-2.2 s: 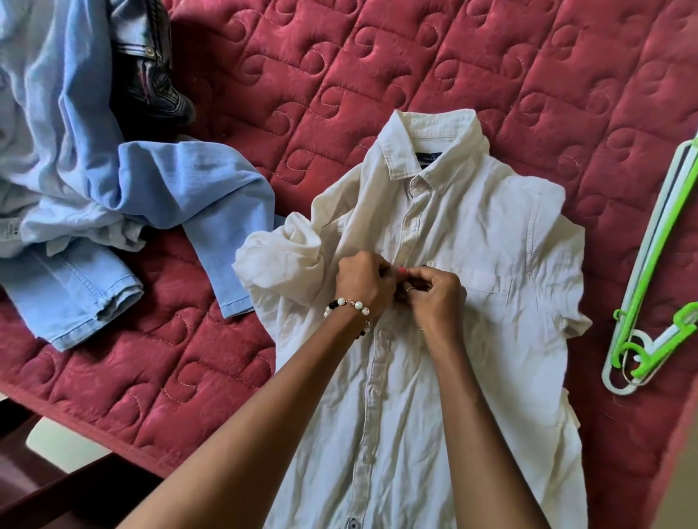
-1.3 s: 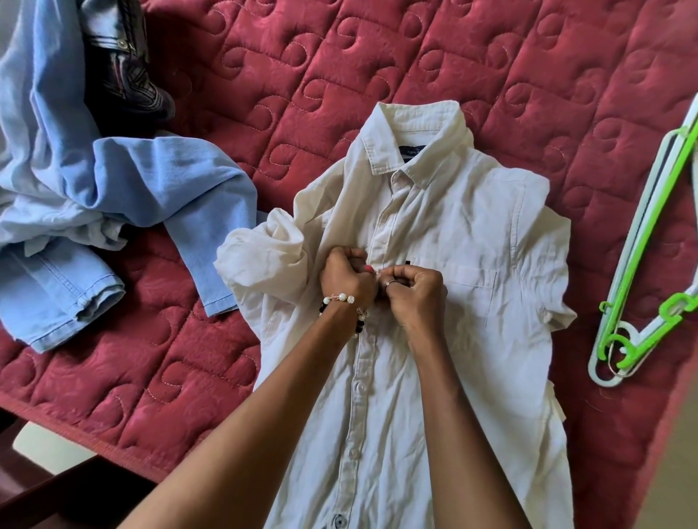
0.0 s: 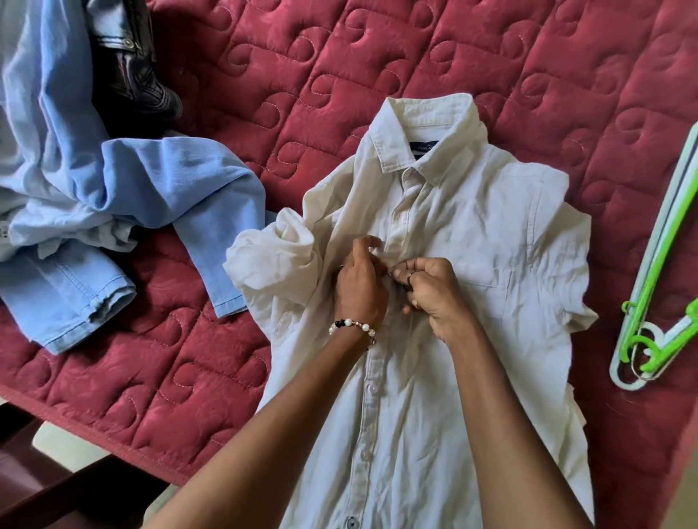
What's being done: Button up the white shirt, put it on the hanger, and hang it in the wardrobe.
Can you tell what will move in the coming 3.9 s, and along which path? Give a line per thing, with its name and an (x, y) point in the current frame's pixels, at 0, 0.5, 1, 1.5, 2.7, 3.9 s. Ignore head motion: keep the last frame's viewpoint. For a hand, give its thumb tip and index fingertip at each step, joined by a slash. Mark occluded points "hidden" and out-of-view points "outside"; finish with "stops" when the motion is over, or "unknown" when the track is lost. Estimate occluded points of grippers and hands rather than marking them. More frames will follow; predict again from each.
white button-up shirt: (412, 354) (407, 357) (395, 353) (400, 338) (407, 303) (430, 329)
green plastic hanger: (670, 260) (670, 260) (670, 260) (670, 260) (670, 260) outside
left hand: (374, 270)/(375, 243) (331, 260)/(320, 223) (245, 182)/(238, 195) (299, 177)/(287, 196) (380, 95)/(368, 95) (662, 269)/(643, 255)
right hand: (395, 272)/(392, 276) (445, 293)/(455, 270) (498, 252)/(511, 230) (443, 225)/(452, 185) (453, 141)/(477, 108) outside

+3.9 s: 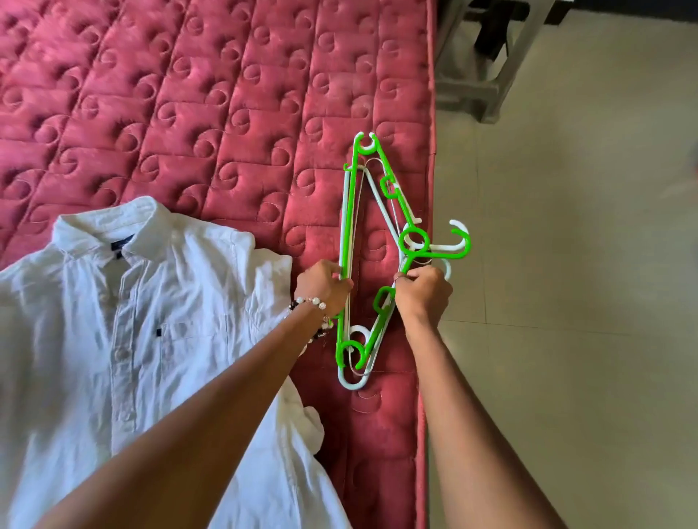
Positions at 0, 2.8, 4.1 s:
white button-up shirt: (136, 404) (158, 384) (154, 404)
green plastic hanger: (382, 249) (119, 217) (156, 247)
left hand: (349, 279)/(342, 272) (29, 233)/(28, 239) (44, 235)/(48, 234)
right hand: (404, 274)/(407, 274) (164, 196)/(164, 216) (187, 227)/(199, 252)

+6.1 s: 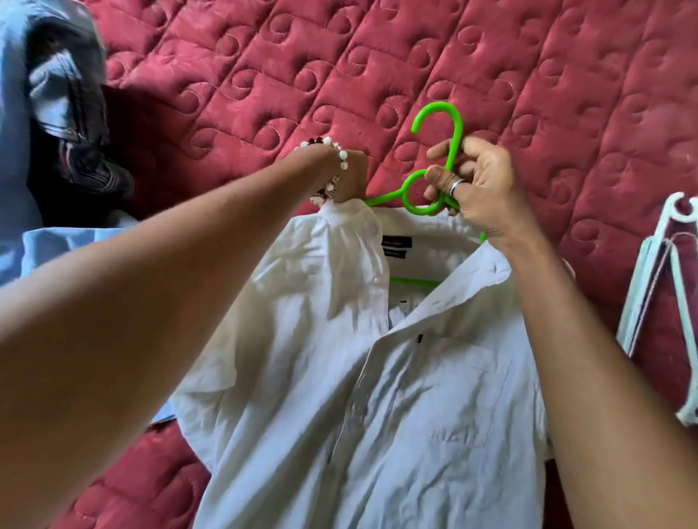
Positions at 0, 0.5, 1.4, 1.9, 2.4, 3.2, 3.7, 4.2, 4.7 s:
white button-up shirt: (376, 404) (373, 398) (374, 421) (373, 426) (375, 427) (378, 421) (379, 423) (379, 426) (388, 409)
green plastic hanger: (425, 218) (408, 214) stops
left hand: (383, 183)/(367, 189) (360, 108)/(351, 137) (381, 278)/(375, 272) (385, 270)/(379, 261) (387, 275)/(387, 256) (378, 274)/(394, 272) (386, 260)/(380, 255) (383, 254)/(387, 243) (410, 222)/(395, 222)
right hand: (429, 171)/(431, 158) (468, 178)/(479, 165) (395, 281)/(395, 274) (398, 280)/(402, 277) (401, 285)/(400, 280) (398, 288)/(396, 279) (405, 281)/(407, 278) (415, 283)/(404, 280) (431, 233)/(434, 243)

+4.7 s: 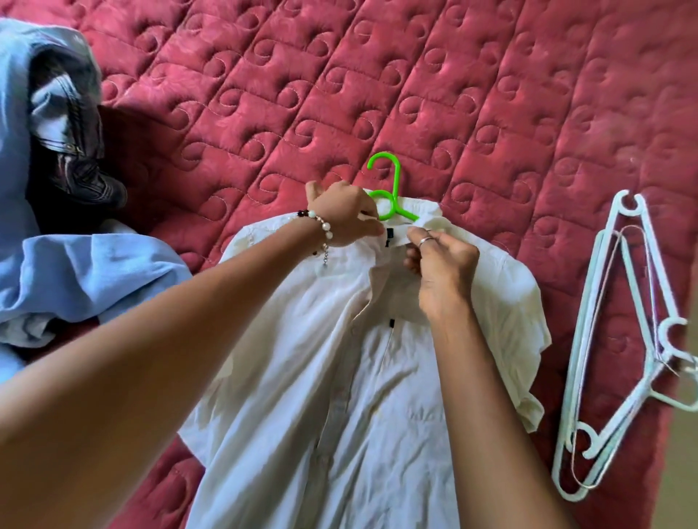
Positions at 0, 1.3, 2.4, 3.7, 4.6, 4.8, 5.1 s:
white button-up shirt: (371, 393) (356, 407) (360, 405) outside hidden hidden hidden
green plastic hanger: (387, 205) (387, 205) (387, 205) (398, 174) hidden hidden hidden
left hand: (385, 221)/(373, 222) (388, 237)/(376, 232) (370, 224)/(366, 202) (224, 234)/(193, 235) unknown
right hand: (404, 230)/(407, 238) (379, 260)/(376, 243) (424, 248)/(419, 235) (407, 174)/(459, 78) unknown

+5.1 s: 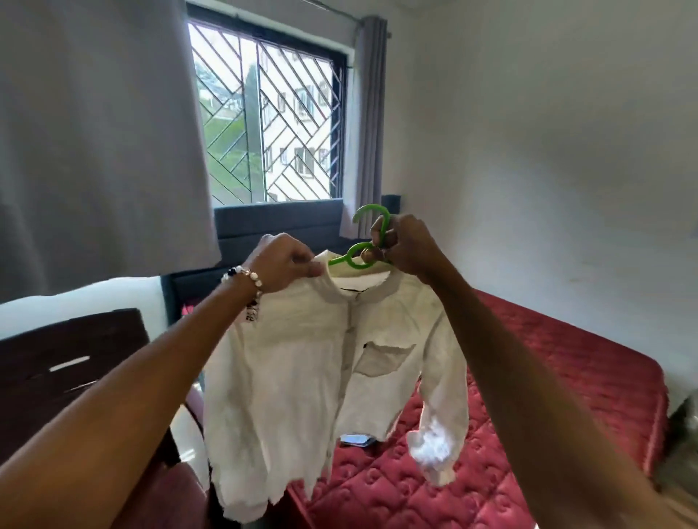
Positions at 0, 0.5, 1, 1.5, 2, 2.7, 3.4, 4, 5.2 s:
white button-up shirt: (333, 376) (323, 472) (300, 441) outside hidden hidden hidden hidden hidden
green plastic hanger: (360, 256) (321, 277) (228, 254) outside hidden hidden hidden hidden hidden
left hand: (323, 266)/(316, 267) (271, 277)/(255, 288) (202, 292)/(191, 272) unknown
right hand: (373, 253)/(374, 244) (333, 275)/(334, 262) (247, 245)/(237, 229) outside unknown

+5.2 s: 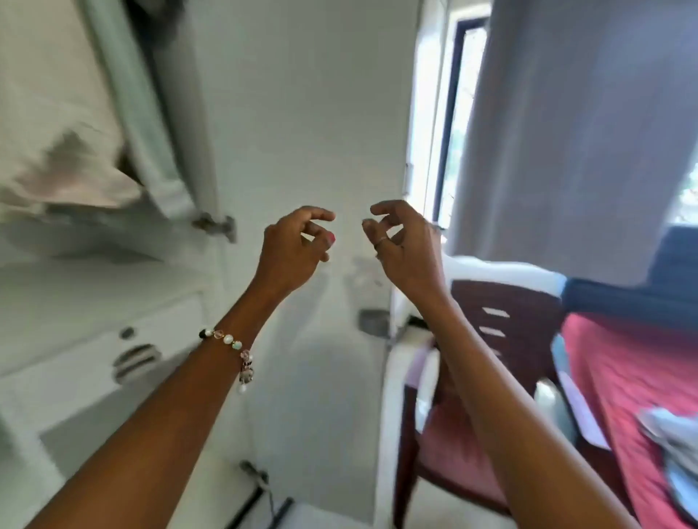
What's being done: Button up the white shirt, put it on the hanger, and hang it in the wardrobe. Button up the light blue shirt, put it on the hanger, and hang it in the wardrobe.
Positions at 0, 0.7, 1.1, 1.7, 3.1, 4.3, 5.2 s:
light blue shirt: (671, 434) (671, 434) (671, 434) (671, 434) outside outside outside
left hand: (329, 235)/(333, 219) outside outside (681, 425)/(689, 429) outside outside outside
right hand: (366, 219)/(371, 210) outside outside outside outside outside outside

